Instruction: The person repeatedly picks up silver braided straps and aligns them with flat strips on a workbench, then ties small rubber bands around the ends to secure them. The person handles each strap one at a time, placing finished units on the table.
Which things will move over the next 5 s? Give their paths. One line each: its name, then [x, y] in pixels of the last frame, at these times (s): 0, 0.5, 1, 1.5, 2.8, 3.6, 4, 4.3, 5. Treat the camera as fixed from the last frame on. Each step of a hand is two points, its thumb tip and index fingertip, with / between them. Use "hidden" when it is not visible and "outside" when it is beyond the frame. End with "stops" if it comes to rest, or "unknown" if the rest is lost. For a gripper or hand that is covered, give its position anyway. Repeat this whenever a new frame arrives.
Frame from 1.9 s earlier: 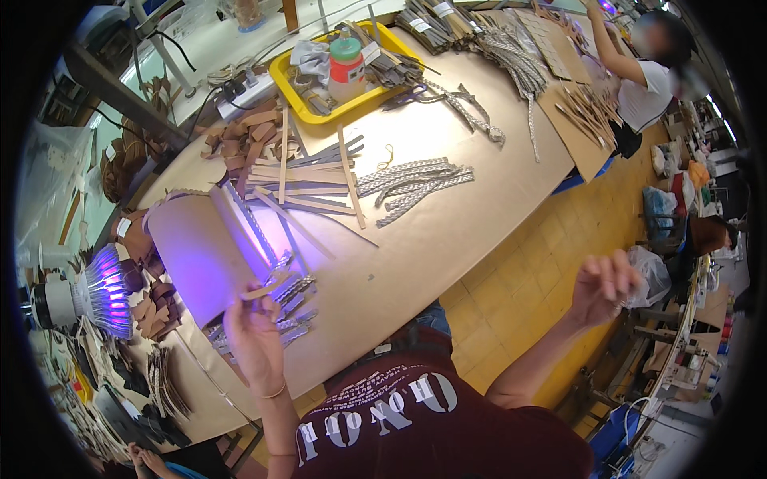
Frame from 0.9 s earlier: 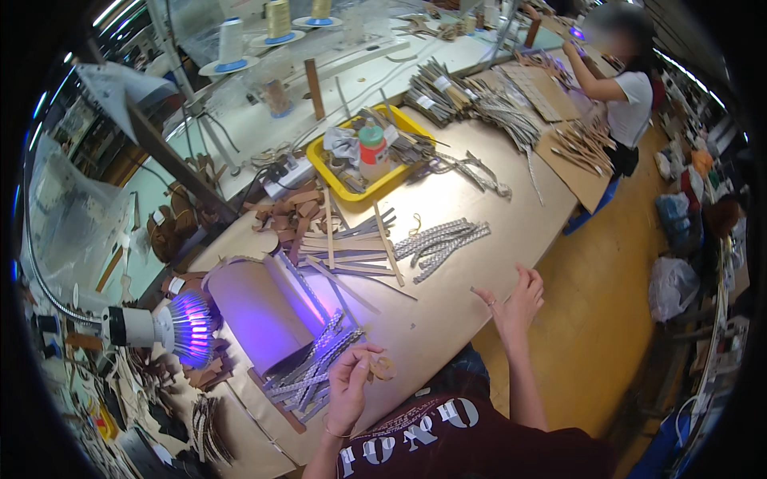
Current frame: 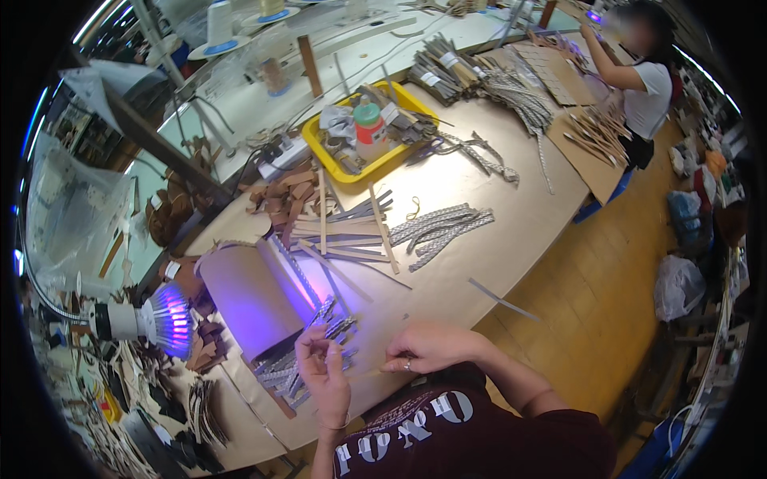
flat grey strip: hidden hidden [329, 208] [432, 229] [333, 301] stops
tan backing paper strip: [381, 365] [401, 326] [369, 352] [398, 317] hidden hidden hidden hidden hidden
left hand: [333, 344]/[331, 336] [400, 356]/[397, 336] [397, 364]/[385, 362] [416, 342]/[404, 328] [355, 327]/[347, 316] stops
right hand: [388, 367]/[397, 363] [408, 327]/[396, 307] [333, 234]/[325, 228] [442, 219]/[432, 213] [363, 328]/[361, 322] [366, 326]/[363, 322] [365, 325]/[362, 321] [366, 324]/[364, 321] [362, 324]/[358, 318]

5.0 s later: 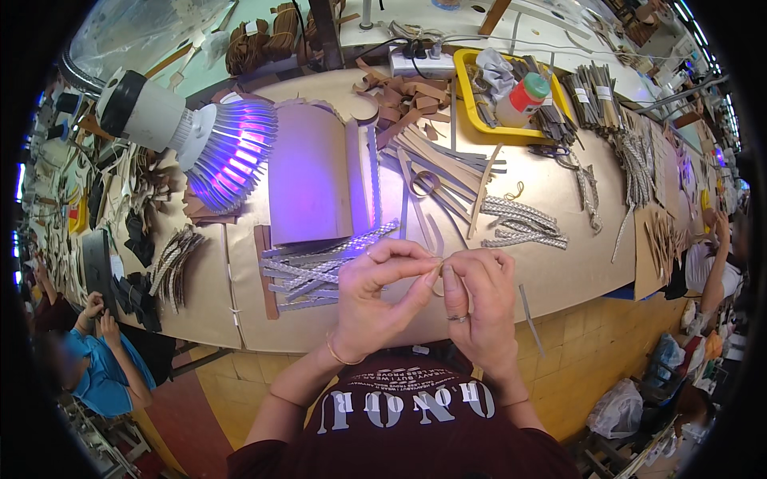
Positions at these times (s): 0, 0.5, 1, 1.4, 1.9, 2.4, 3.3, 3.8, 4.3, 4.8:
flat grey strip: [425, 230] [425, 231] [425, 231] [426, 229] [425, 228] [424, 223] [587, 342] [530, 305] [543, 310] [543, 310]
flat grey strip: hidden hidden hidden hidden hidden hidden hidden hidden [446, 165] [422, 151]
tan backing paper strip: hidden hidden hidden hidden hidden [429, 247] [415, 266] [440, 300] [424, 293] [424, 293]
left hand: [429, 277]/[437, 260] [432, 278]/[442, 260] [436, 278]/[444, 261] [433, 274]/[439, 261] [434, 268]/[438, 255] [409, 232]/[426, 243] [384, 247]/[394, 248] [425, 305]/[425, 296] [413, 290]/[400, 283] [398, 226]/[384, 191]
right hand: [442, 275]/[444, 266] [446, 279]/[447, 270] [448, 278]/[448, 271] [449, 275]/[449, 268] [446, 273]/[449, 269] [455, 304]/[469, 266] [597, 328]/[598, 318] [535, 296]/[561, 297] [453, 184]/[461, 177] [442, 175]/[448, 169]

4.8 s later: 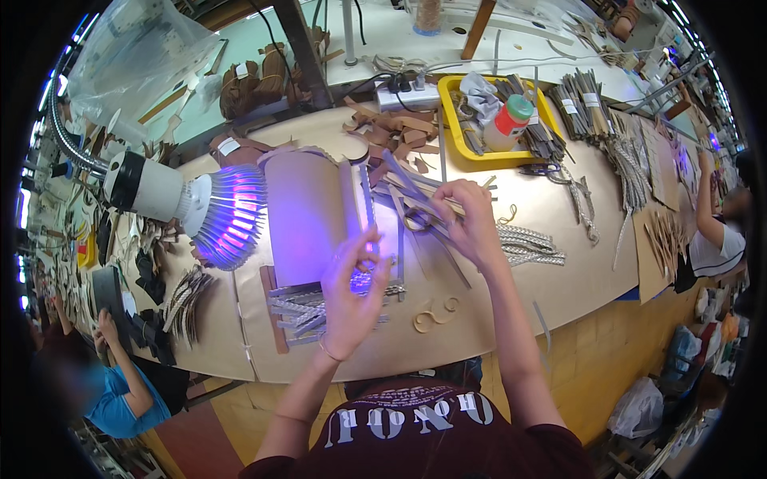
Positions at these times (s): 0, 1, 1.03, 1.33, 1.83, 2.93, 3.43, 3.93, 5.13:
flat grey strip: [412, 187] [433, 213] [430, 213] [431, 230] [434, 238] [462, 271] [462, 304] [588, 364] [561, 327]
tan backing paper strip: hidden hidden hidden hidden hidden [452, 294] [460, 292] [448, 295] [408, 306]
left hand: [393, 263]/[377, 231] [425, 244]/[422, 222] [429, 252]/[424, 228] [447, 290]/[457, 272] [444, 296]/[458, 274] [438, 290]/[447, 276] [446, 283]/[457, 292] [375, 250]/[390, 256] [403, 322]/[411, 310]
right hand: [433, 208]/[439, 202] [458, 252]/[468, 240] [467, 254]/[479, 241] [469, 298]/[467, 291] [466, 299]/[463, 294] [462, 317]/[469, 310] [454, 325]/[458, 303] [650, 391]/[654, 387] [450, 229]/[455, 221]

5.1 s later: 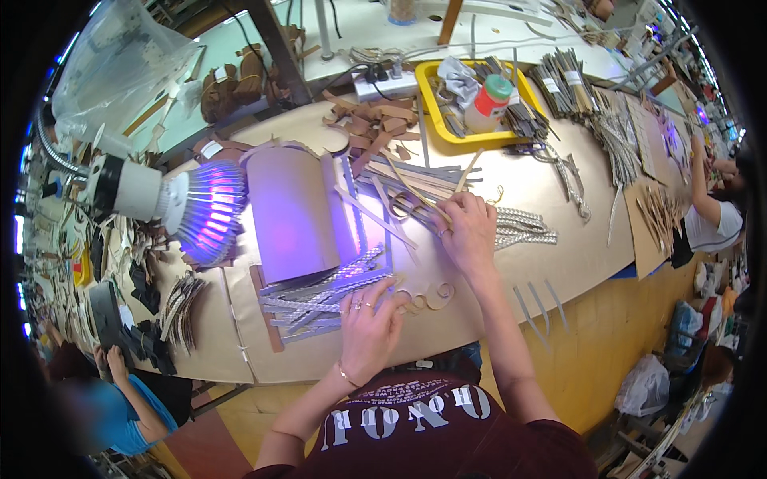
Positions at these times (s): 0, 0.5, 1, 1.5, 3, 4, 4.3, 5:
flat grey strip: [419, 198] [411, 198] [410, 244] [444, 274] [439, 318] [444, 327] [516, 329] [565, 289]
tan backing paper strip: hidden hidden hidden hidden [428, 276] [432, 295] [390, 296] [394, 296]
left hand: [395, 312]/[403, 299] [419, 297]/[422, 280] [383, 197]/[357, 165] [427, 279]/[441, 262] [422, 273]/[436, 273] [419, 304]/[413, 326] [359, 247]/[364, 252] [431, 317]/[428, 313]
right hand: [437, 215]/[442, 206] [439, 203]/[443, 198] [450, 273]/[446, 277] [466, 305]/[460, 303] [456, 309]/[471, 268] [444, 338]/[442, 326] [584, 362]/[574, 355] [557, 283]/[572, 283]

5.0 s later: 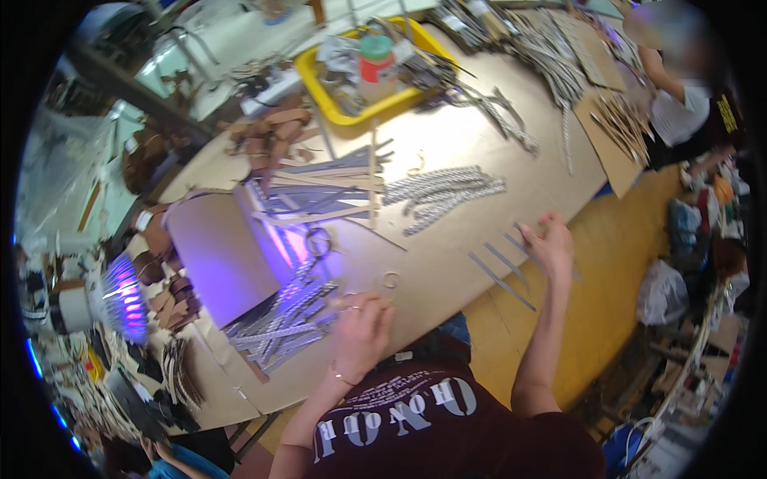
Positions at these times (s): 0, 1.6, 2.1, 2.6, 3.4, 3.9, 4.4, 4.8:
flat grey strip: [531, 237] [542, 249] stops
flat grey strip: hidden [314, 174] [305, 169] [300, 141] [281, 262] [252, 249] [279, 254] [280, 252]
tan backing paper strip: [344, 301] [357, 287] [357, 287] [357, 287] hidden hidden hidden hidden
right hand: [525, 228]/[543, 224] [329, 184]/[328, 173] [310, 170]/[312, 165] [317, 163]/[310, 132] [360, 289]/[359, 271] [354, 306]/[347, 297] [351, 300]/[347, 292] [349, 293]/[348, 284]

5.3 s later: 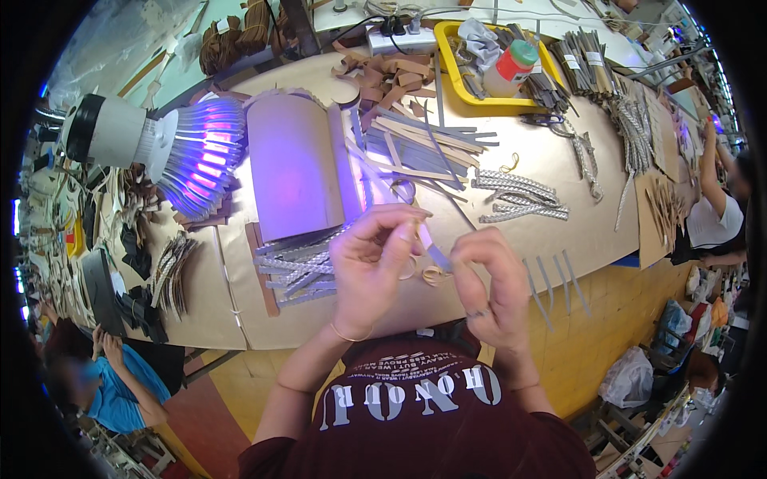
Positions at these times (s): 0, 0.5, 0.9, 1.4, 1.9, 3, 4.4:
flat grey strip: [429, 245] [405, 260] [413, 264] [413, 271] [643, 327] [589, 281] [589, 281]
tan backing paper strip: [423, 234] [433, 244] [439, 251] [447, 259] [441, 239] [449, 292] [449, 292]
left hand: [413, 229]/[424, 220] [429, 247]/[446, 248] [432, 254]/[440, 259] [439, 244]/[446, 248] [393, 207]/[408, 200] [409, 265]/[417, 251] [315, 164]/[325, 146]
right hand: [444, 272]/[452, 253] [449, 281]/[447, 262] [453, 288]/[453, 268] [465, 286]/[461, 271] [638, 326]/[633, 320] [555, 226]/[563, 227] [456, 246]/[451, 223]

